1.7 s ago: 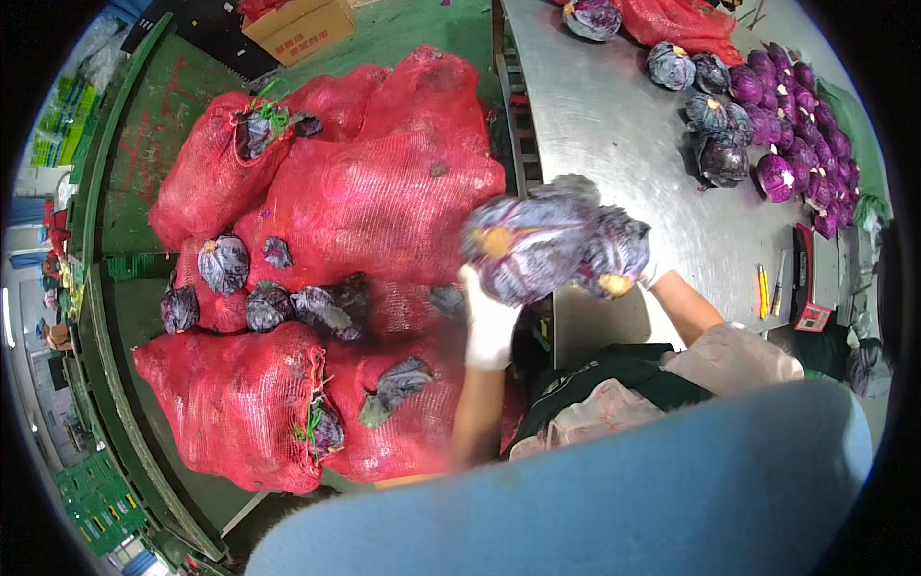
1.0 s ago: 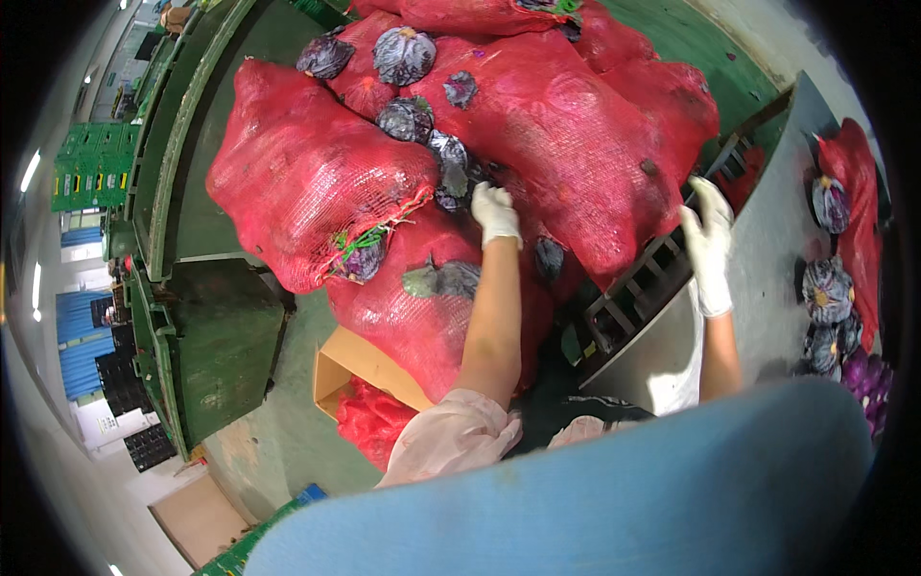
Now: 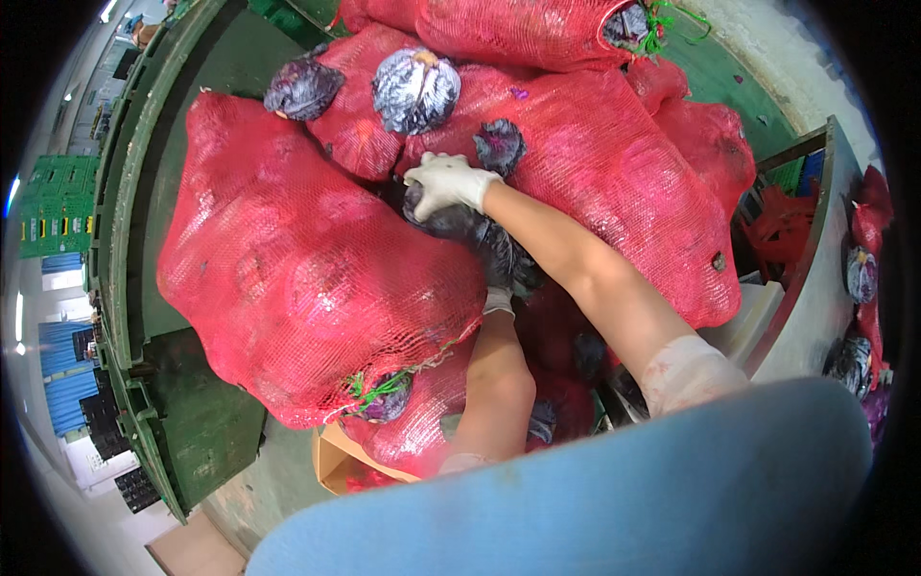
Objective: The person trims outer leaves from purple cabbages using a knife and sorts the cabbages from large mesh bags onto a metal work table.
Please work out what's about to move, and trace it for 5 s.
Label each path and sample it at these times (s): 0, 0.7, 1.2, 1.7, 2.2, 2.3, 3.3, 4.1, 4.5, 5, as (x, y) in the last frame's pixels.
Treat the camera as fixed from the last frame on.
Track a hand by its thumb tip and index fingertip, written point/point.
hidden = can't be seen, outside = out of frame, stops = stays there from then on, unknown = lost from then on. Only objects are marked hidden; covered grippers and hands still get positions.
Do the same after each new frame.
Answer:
purple cabbage: (416, 91) (416, 91) (416, 91) (416, 91) (418, 95) (423, 93) (795, 388) (799, 389) (811, 409) (818, 395)
purple cabbage: (443, 209) (679, 280) (783, 461) stops
purple cabbage: (504, 259) (609, 337) (791, 404) hidden hidden hidden (814, 429) stops
purple cabbage: hidden hidden hidden hidden hidden hidden hidden (712, 356) (798, 315) (849, 314)
left hand: (452, 234)/(472, 221) (542, 307)/(563, 278) (790, 426)/(786, 394) (617, 197)/(612, 193) (409, 48)/(367, 65) (415, 61)/(404, 63) (757, 414)/(789, 331) (682, 346)/(691, 328) (796, 328)/(795, 295) (840, 364)/(834, 355)
right hand: (422, 221)/(413, 185) (696, 357)/(741, 256) (831, 417)/(843, 396) (836, 388)/(848, 378) (595, 210)/(583, 183) (524, 120)/(503, 125) (818, 388)/(809, 363) (763, 343)/(774, 320) (793, 395)/(816, 376) (831, 371)/(846, 368)

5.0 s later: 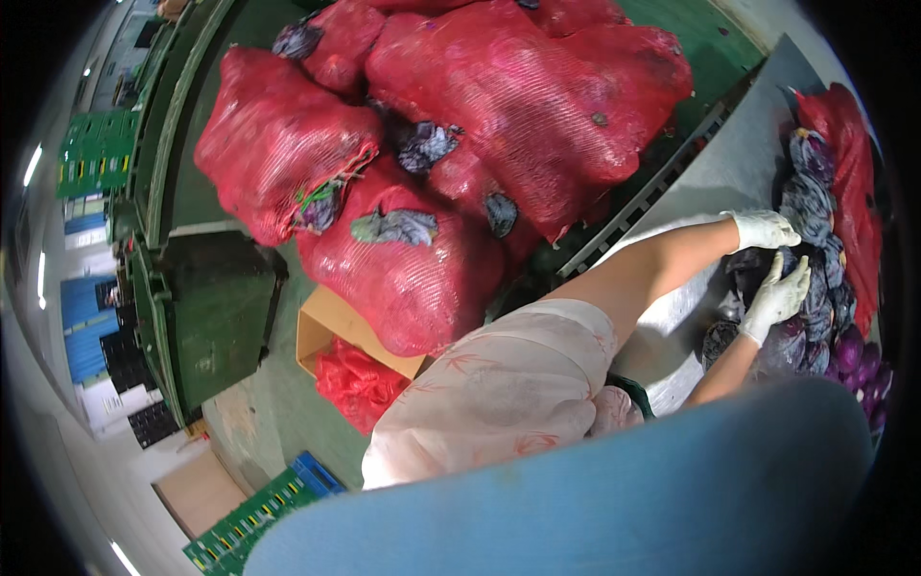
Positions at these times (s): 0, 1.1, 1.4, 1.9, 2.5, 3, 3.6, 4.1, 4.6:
purple cabbage: (298, 40) (298, 40) (298, 40) (298, 40) (309, 31) (321, 45) (636, 255) (662, 405) (663, 396)
grey-green cabbage leaf: (394, 228) (421, 205) (407, 125) hidden hidden hidden hidden hidden hidden
left hand: (787, 240)/(782, 237) (416, 201)/(411, 188) (397, 130)/(393, 112) (237, 6)/(211, 10) (321, 17)/(314, 24) (333, 32)/(321, 29) (597, 291)/(614, 174) (630, 396)/(688, 360) (632, 390)/(689, 359)
right hand: (777, 249)/(802, 254) (587, 186)/(591, 163) (529, 132)/(531, 107) (512, 102)/(523, 69) (513, 114)/(529, 76) (493, 101)/(508, 69) (644, 275)/(638, 230) (662, 416)/(678, 404) (619, 494)/(633, 495)

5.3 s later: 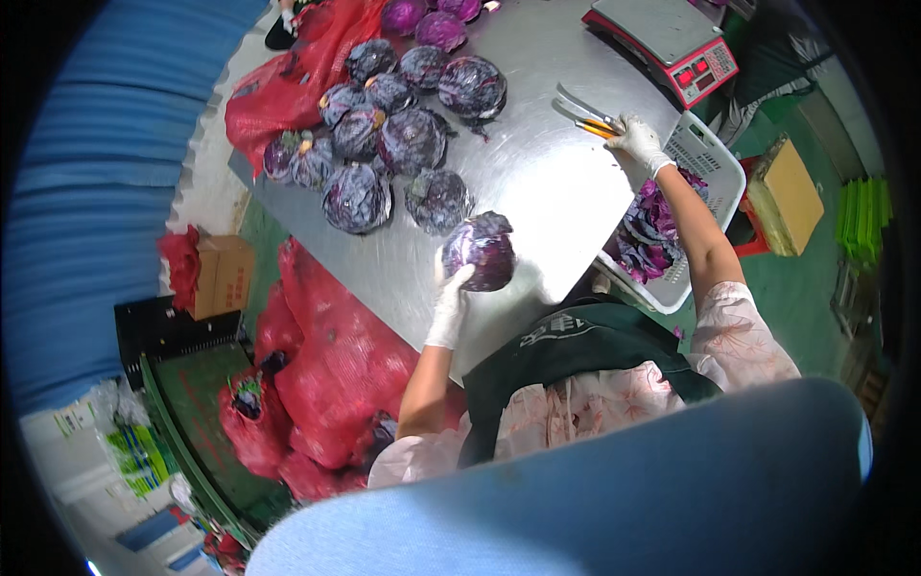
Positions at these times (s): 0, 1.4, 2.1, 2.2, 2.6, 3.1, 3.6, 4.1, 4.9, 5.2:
purple cabbage: (479, 252) (591, 191) (597, 182) (595, 180) (601, 169) (577, 173) (582, 178) (595, 166) (587, 157) (602, 164)
knife with wooden handle: (602, 117) (653, 195) hidden hidden hidden (623, 168) (697, 171) (620, 167) (689, 173) (626, 155)
yellow utility knife: (599, 130) (522, 298) stops
round cabbage stem slice: hidden hidden hidden hidden hidden (615, 152) (560, 132) stops
left hand: (477, 265)/(456, 236) (591, 216)/(537, 168) (585, 220)/(543, 174) (586, 218)/(543, 175) (596, 212)/(557, 158) (561, 201)/(534, 164) (568, 184)/(538, 164) (594, 169)/(547, 153) (575, 171)/(540, 144) (595, 198)/(550, 142)
right hand: (620, 140)/(627, 125) (648, 219)/(647, 207) (613, 209)/(612, 211) (611, 205)/(610, 204) (606, 196)/(601, 183) (607, 182)/(606, 182) (689, 188)/(690, 180) (609, 180)/(599, 161) (666, 171)/(668, 175) (609, 174)/(607, 155)

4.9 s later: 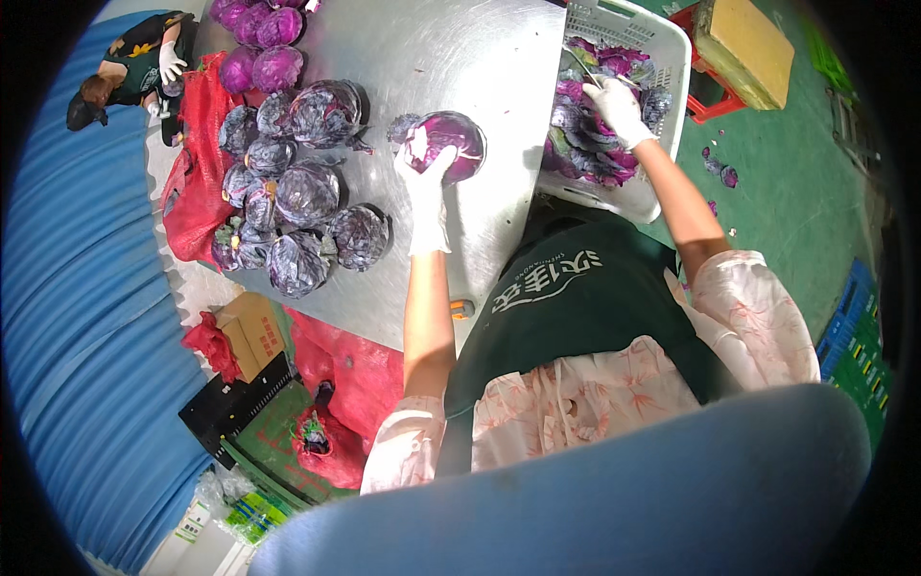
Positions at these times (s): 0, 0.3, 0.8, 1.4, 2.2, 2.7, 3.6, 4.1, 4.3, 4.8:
purple cabbage: (448, 147) (466, 144) (474, 158) (477, 142) (463, 129) (444, 167) (457, 135) (457, 159) (461, 151) (483, 145)
knife with wooden handle: (590, 78) (488, 116) (480, 83) (502, 93) (476, 110) (528, 88) (472, 107) (476, 117) (477, 121) (530, 101)
purple cabbage leaf: hidden hidden hidden hidden (427, 89) (471, 108) (519, 75) stops
left hand: (454, 153)/(411, 139) (492, 167)/(418, 133) (494, 194)/(430, 139) (497, 171)/(442, 140) (491, 144)/(433, 127) (453, 203)/(415, 148) (481, 149)/(438, 119) (478, 188)/(417, 143) (486, 174)/(423, 130) (513, 176)/(451, 117)
right hand: (566, 83)/(574, 82) (490, 138)/(479, 116) (479, 94)/(484, 94) (493, 108)/(500, 91) (479, 141)/(485, 109) (513, 100)/(509, 102) (485, 132)/(468, 100) (548, 65)/(558, 38) (488, 152)/(491, 128) (510, 105)/(514, 104)

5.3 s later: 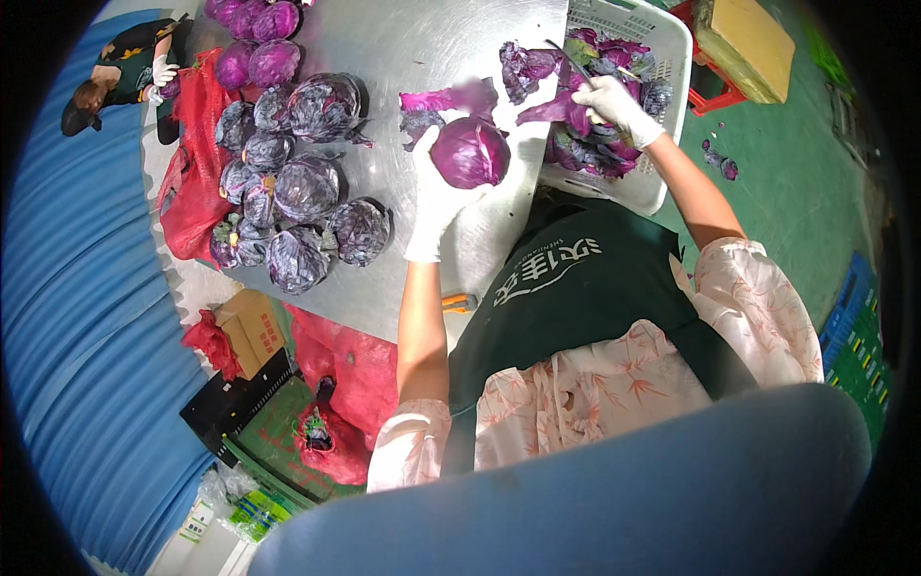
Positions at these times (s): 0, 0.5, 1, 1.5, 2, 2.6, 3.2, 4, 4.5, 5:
purple cabbage: (469, 153) (481, 133) (470, 148) (459, 156) (466, 136) (463, 139) (453, 164) (456, 184) (453, 168) (455, 160)
knife with wooden handle: (583, 78) (496, 101) (604, 48) (545, 76) (476, 118) (469, 119) (505, 71) (487, 61) (452, 151) (446, 131)
left hand: (501, 190)/(437, 129) (511, 139)/(452, 125) (474, 161)/(441, 141) (486, 179)/(416, 143) (500, 159)/(435, 128) (487, 155)/(450, 129) (476, 199)/(416, 146) (467, 183)/(422, 163) (413, 159)/(440, 149) (422, 155)/(451, 147)
right hand: (572, 95)/(578, 103) (495, 123)/(488, 97) (595, 61)/(603, 69) (465, 143)/(457, 122) (499, 121)/(490, 110) (492, 129)/(474, 112) (512, 87)/(503, 77) (492, 79)/(500, 92) (462, 170)/(450, 133) (467, 148)/(458, 125)

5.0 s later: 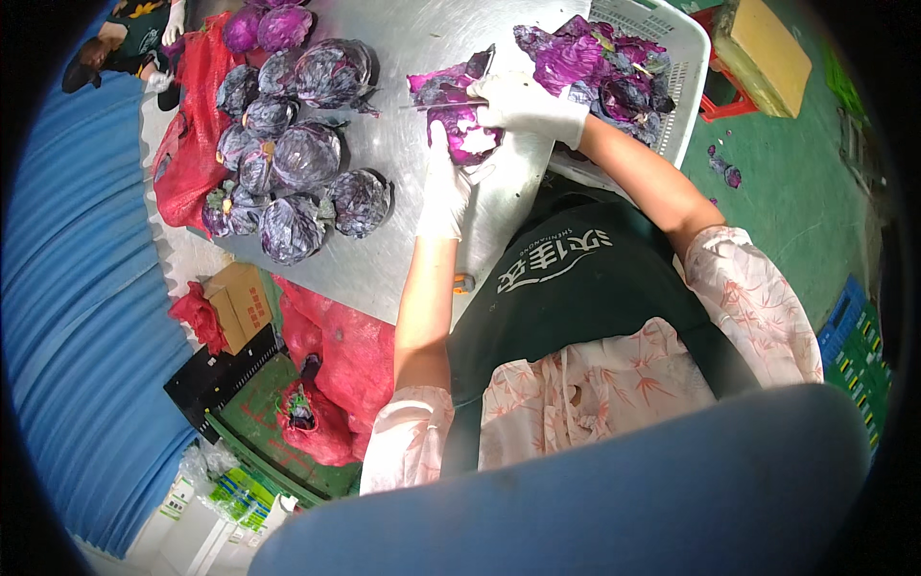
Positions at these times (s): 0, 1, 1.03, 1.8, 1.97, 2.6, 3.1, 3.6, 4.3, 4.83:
purple cabbage: (466, 134) (433, 160) (431, 162) (428, 152) (433, 145) (474, 120) (471, 103) (466, 120) (479, 118) (481, 114)
knife with wooden handle: (460, 104) (532, 55) (536, 48) (605, 33) (559, 109) (512, 84) (484, 89) (535, 22) (486, 101) (488, 88)
left hand: (434, 125)/(463, 121) (451, 166)/(399, 148) (448, 167)/(399, 151) (391, 156)/(424, 132) (393, 151)/(428, 128) (485, 166)/(451, 144) (523, 113)/(453, 95) (501, 148)/(430, 109) (515, 118)/(446, 95) (520, 117)/(453, 96)
right hand: (481, 122)/(474, 99) (529, 79)/(524, 74) (542, 74)/(537, 68) (611, 58)/(605, 39) (550, 94)/(535, 84) (490, 106)/(483, 92) (488, 104)/(476, 91) (543, 33)/(543, 33) (502, 106)/(474, 81) (501, 100)/(479, 74)

